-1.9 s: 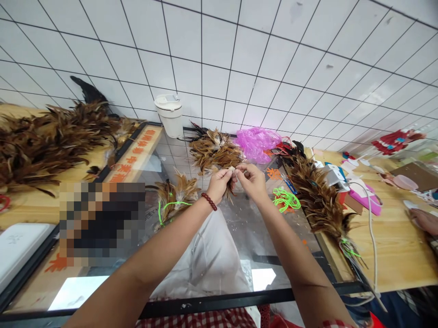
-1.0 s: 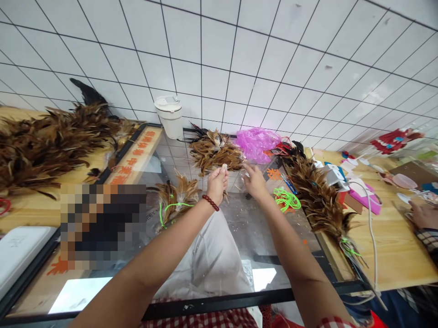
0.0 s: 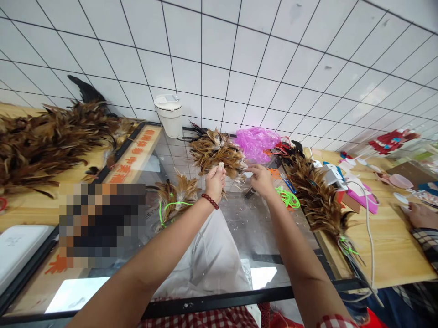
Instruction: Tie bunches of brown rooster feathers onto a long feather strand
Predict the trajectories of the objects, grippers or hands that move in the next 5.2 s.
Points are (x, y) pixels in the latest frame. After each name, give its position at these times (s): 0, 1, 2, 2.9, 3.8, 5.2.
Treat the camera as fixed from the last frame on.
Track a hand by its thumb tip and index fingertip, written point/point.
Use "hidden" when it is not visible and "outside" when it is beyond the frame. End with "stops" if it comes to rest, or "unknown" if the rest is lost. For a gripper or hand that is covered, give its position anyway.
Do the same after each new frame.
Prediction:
small brown feather bunch: (221, 179) (231, 179) (232, 182) (228, 180) (235, 184) (236, 182)
left hand: (223, 162)/(224, 173) (233, 174)/(234, 178) (238, 170)/(238, 177) (230, 167)/(232, 175) (240, 171)/(239, 181) unknown
right hand: (253, 177)/(243, 172) (241, 178)/(235, 179) (239, 171)/(237, 173) (244, 173)/(246, 176) (243, 169)/(241, 169) (242, 178)/(241, 179)

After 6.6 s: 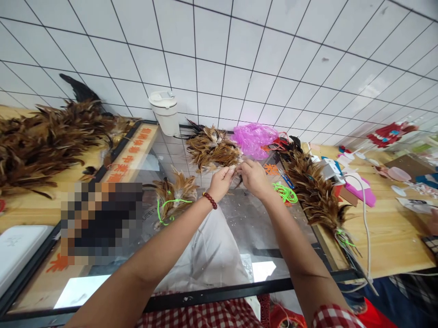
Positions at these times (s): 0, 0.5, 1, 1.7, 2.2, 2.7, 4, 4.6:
small brown feather bunch: (233, 177) (234, 180) (227, 179) (230, 180) (232, 182) (231, 181) (232, 191) (236, 185)
right hand: (240, 170)/(236, 171) (245, 170)/(234, 163) (243, 178)/(246, 181) (234, 170)/(236, 172) (238, 169)/(238, 172) (235, 174)/(229, 164) (241, 177)/(241, 177) (244, 169)/(247, 172)

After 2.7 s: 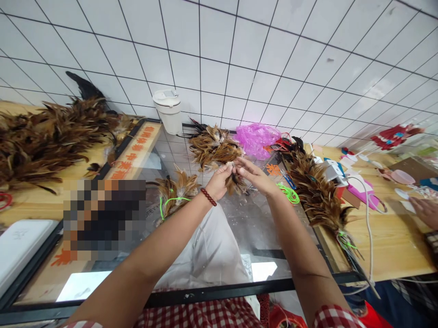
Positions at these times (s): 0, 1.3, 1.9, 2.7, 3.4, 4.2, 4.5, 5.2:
small brown feather bunch: (233, 180) (234, 191) (238, 185) (224, 195) (225, 195) (223, 196) (224, 197) (233, 212)
neon green cord: hidden hidden hidden (281, 192) (301, 184) (324, 161) (254, 175) (242, 199)
left hand: (235, 165)/(234, 172) (245, 178)/(238, 186) (250, 171)/(248, 179) (232, 179)/(229, 185) (232, 180)/(230, 186) (232, 180)/(229, 185) (232, 183)/(229, 188) (246, 208)/(243, 215)
right hand: (237, 173)/(231, 163) (243, 176)/(243, 176) (246, 168)/(249, 172) (279, 186)/(276, 184) (306, 174)/(304, 173) (323, 163)/(331, 166) (253, 177)/(258, 177) (239, 199)/(242, 198)

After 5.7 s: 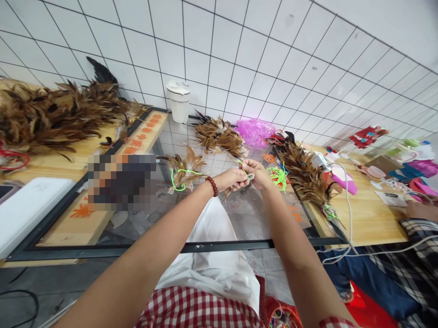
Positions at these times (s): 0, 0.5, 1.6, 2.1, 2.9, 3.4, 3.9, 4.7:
small brown feather bunch: (237, 185) (232, 175) (231, 172) (229, 171) (234, 177) (236, 179) (235, 175) (230, 172)
neon green cord: (245, 173) (238, 164) (232, 159) (229, 158) (241, 163) (244, 167) (242, 165) (233, 165)
left hand: (250, 179)/(247, 184) (235, 161)/(235, 166) (236, 155)/(236, 163) (232, 153)/(231, 163) (246, 168)/(240, 175) (243, 172)/(240, 180) (243, 167)/(241, 172) (233, 162)/(238, 162)
right hand: (242, 166)/(243, 168) (238, 166)/(240, 169) (238, 165)/(237, 161) (234, 166)/(234, 161) (244, 161)/(247, 165) (247, 159)/(243, 160) (242, 165)/(244, 168) (234, 168)/(235, 168)

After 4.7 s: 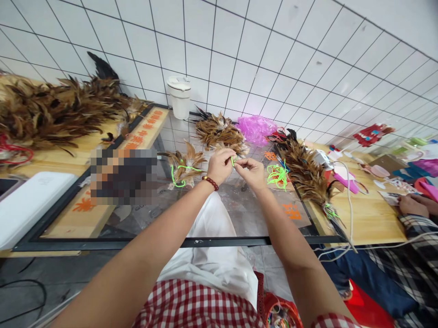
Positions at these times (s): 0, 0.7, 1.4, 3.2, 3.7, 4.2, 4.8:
small brown feather bunch: (230, 169) (235, 170) (230, 172) hidden (188, 161) stops
neon green cord: (233, 162) (236, 163) (227, 161) hidden (177, 180) stops
right hand: (234, 165)/(235, 165) (240, 161)/(239, 161) (233, 173)/(236, 173) (204, 170)/(194, 173) (245, 155)/(242, 152) (248, 145)/(248, 150) (245, 154)/(248, 150)

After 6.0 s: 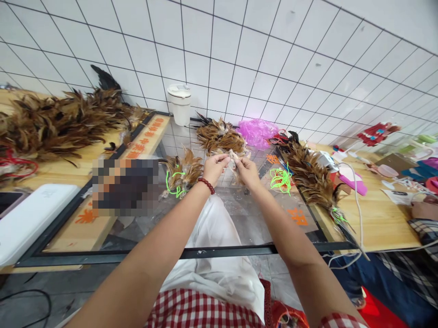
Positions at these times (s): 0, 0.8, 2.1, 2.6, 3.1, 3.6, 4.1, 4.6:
small brown feather bunch: (229, 162) (221, 158) (228, 166) (213, 158) (230, 168) (232, 167) (234, 168) (237, 173)
loose brown feather: (237, 175) (235, 186) stops
left hand: (232, 159)/(229, 157) (225, 154)/(223, 154) (234, 158)/(233, 158) (216, 147)/(216, 152) (236, 158)/(234, 163) (236, 158)/(234, 159) (239, 160)/(235, 167) (241, 162)/(239, 161)
right hand: (234, 159)/(233, 165) (233, 160)/(233, 166) (229, 162)/(227, 168) (239, 160)/(237, 161) (243, 157)/(242, 155) (235, 160)/(237, 158) (240, 156)/(233, 155) (239, 157)/(240, 162)

